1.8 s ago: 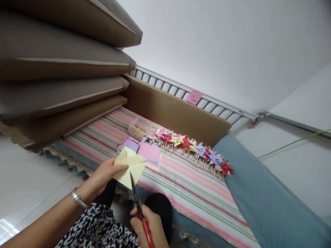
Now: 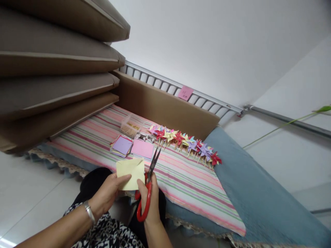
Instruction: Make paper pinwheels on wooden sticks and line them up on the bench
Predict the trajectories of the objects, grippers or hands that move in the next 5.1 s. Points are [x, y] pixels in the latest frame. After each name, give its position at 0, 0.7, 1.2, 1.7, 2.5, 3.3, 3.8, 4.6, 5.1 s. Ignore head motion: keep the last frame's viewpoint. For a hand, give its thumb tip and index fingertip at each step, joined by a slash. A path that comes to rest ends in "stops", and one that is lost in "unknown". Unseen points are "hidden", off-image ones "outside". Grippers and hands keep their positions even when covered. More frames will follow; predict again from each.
yellow paper square for pinwheel: [130, 174] [122, 167] [124, 170] [124, 169] [121, 175] [132, 175] [125, 170] stops
red-handled scissors: [148, 183] [139, 213] [140, 213] [140, 213] [159, 208] [150, 184] [143, 216] stops
left hand: [133, 175]/[135, 172] [122, 168]/[123, 167] [126, 171]/[128, 170] [125, 171]/[128, 170] [121, 176]/[125, 174] [134, 176]/[136, 174] [126, 171]/[126, 170] [127, 173]/[128, 171] [127, 173]/[129, 171]
right hand: [139, 179]/[143, 170] [130, 215]/[128, 215] [128, 215]/[128, 215] [127, 215]/[128, 215] [148, 208]/[146, 192] [140, 182]/[144, 171] [132, 219]/[132, 213] [128, 219]/[129, 218] [129, 220]/[130, 220]

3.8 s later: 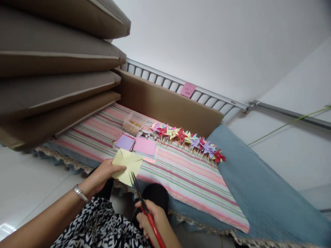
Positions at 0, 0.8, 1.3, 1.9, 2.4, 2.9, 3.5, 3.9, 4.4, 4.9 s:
yellow paper square for pinwheel: [127, 166] [129, 167] [129, 167] [126, 164] [130, 180] [132, 168] [123, 161] [125, 162] stops
red-handled scissors: [146, 210] [144, 210] [144, 211] [144, 212] [153, 176] [149, 173] [144, 206] stops
left hand: [128, 167]/[129, 166] [130, 169]/[131, 167] [130, 169]/[132, 167] [128, 166]/[129, 164] [130, 181]/[134, 178] [131, 168]/[134, 167] [124, 162]/[125, 160] [127, 163]/[127, 161] stops
right hand: [135, 213]/[135, 208] [131, 213]/[132, 212] [132, 214]/[133, 214] [138, 220]/[134, 211] [142, 179]/[145, 163] [139, 171]/[144, 161] [132, 209]/[132, 208] [133, 209]/[133, 210] [133, 210]/[133, 209] [132, 211]/[133, 212]

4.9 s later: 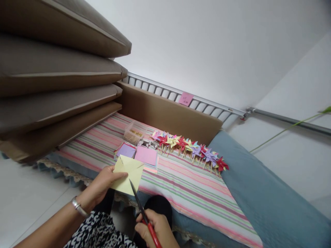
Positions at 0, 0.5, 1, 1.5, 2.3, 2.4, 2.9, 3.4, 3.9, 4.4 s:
yellow paper square for pinwheel: [128, 174] [127, 179] [136, 189] [127, 177] [130, 179] [130, 179] [130, 178] [125, 161] [139, 136] [140, 142]
red-handled scissors: [146, 219] [162, 209] [157, 188] [152, 209] [151, 223] [151, 223] [150, 223] [162, 203] [152, 156] [154, 142]
left hand: [130, 174]/[130, 172] [128, 179]/[130, 177] [134, 179]/[138, 181] [129, 178]/[131, 175] [131, 179]/[133, 178] [131, 179]/[132, 177] [132, 179]/[133, 177] [129, 162]/[128, 162] [140, 137]/[140, 135] [142, 141]/[143, 142]
right hand: [135, 226]/[136, 226] [151, 216]/[150, 200] [145, 186]/[149, 176] [140, 207]/[140, 196] [142, 230]/[138, 229] [142, 230]/[138, 228] [141, 229]/[139, 230] [160, 216]/[154, 200] [154, 156]/[154, 152] [144, 138]/[143, 139]

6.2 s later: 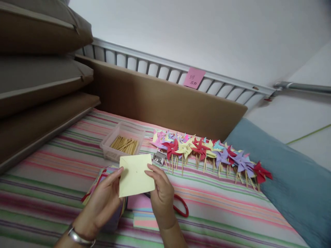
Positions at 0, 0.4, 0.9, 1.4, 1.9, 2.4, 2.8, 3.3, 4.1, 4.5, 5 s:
yellow paper square for pinwheel: [137, 174] [132, 175] [124, 166] [126, 169] [127, 169] [132, 172] [132, 172] [131, 171] [143, 179] [145, 177] [134, 176]
left hand: [126, 168]/[131, 162] [128, 171]/[133, 166] [125, 167]/[126, 160] [127, 169]/[129, 162] [130, 170]/[130, 160] [135, 171]/[134, 161] [136, 173]/[136, 169] [134, 174]/[132, 171] [143, 182]/[144, 175] [140, 178]/[143, 177] [137, 176]/[136, 176]
right hand: [153, 179]/[145, 171] [152, 177]/[142, 173] [149, 178]/[144, 172] [134, 187]/[125, 185] [131, 185]/[128, 185] [137, 179]/[136, 184] [139, 176]/[138, 182] [138, 178]/[138, 182] [145, 179]/[150, 168] [148, 176]/[154, 166] [143, 175]/[146, 168]

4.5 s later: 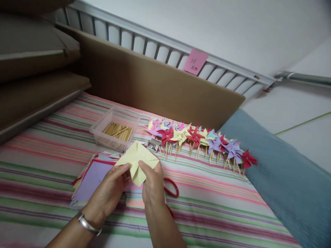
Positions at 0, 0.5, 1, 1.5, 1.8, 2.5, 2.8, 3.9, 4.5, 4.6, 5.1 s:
yellow paper square for pinwheel: [137, 162] [126, 160] [114, 157] [124, 158] [124, 159] [123, 161] [129, 171] [132, 163] [116, 157] [117, 158] [126, 161]
left hand: [132, 163]/[135, 162] [128, 160]/[127, 161] [115, 157]/[112, 156] [126, 160]/[122, 164] [128, 162]/[127, 165] [126, 163]/[122, 166] [130, 172]/[127, 175] [134, 164]/[136, 158] [117, 156]/[116, 150] [119, 158]/[119, 151] [128, 162]/[129, 156]
right hand: [140, 160]/[147, 151] [136, 160]/[138, 154] [123, 173]/[116, 169] [127, 164]/[130, 172] [128, 164]/[131, 171] [141, 160]/[144, 154] [130, 175]/[132, 158] [133, 164]/[145, 152] [127, 173]/[117, 165] [125, 172]/[118, 168] [129, 166]/[127, 169]

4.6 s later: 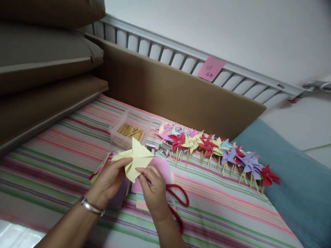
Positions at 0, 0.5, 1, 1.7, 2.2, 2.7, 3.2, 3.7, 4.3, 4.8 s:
yellow paper square for pinwheel: [133, 158] [141, 162] [143, 163] [140, 161] [145, 178] [151, 170] [139, 163] [137, 165] [142, 167] [143, 166]
left hand: [135, 158]/[135, 152] [144, 163]/[144, 158] [146, 166]/[146, 160] [142, 163]/[141, 158] [147, 178]/[147, 175] [152, 171]/[154, 167] [139, 162]/[140, 158] [138, 166]/[139, 164] [145, 169]/[144, 166] [146, 169]/[145, 168]
right hand: [140, 173]/[134, 168] [144, 168]/[141, 170] [145, 166]/[144, 172] [152, 167]/[151, 166] [146, 179]/[148, 157] [152, 169]/[158, 154] [152, 165]/[154, 155] [142, 173]/[140, 174] [144, 170]/[145, 177] [145, 169]/[146, 177]

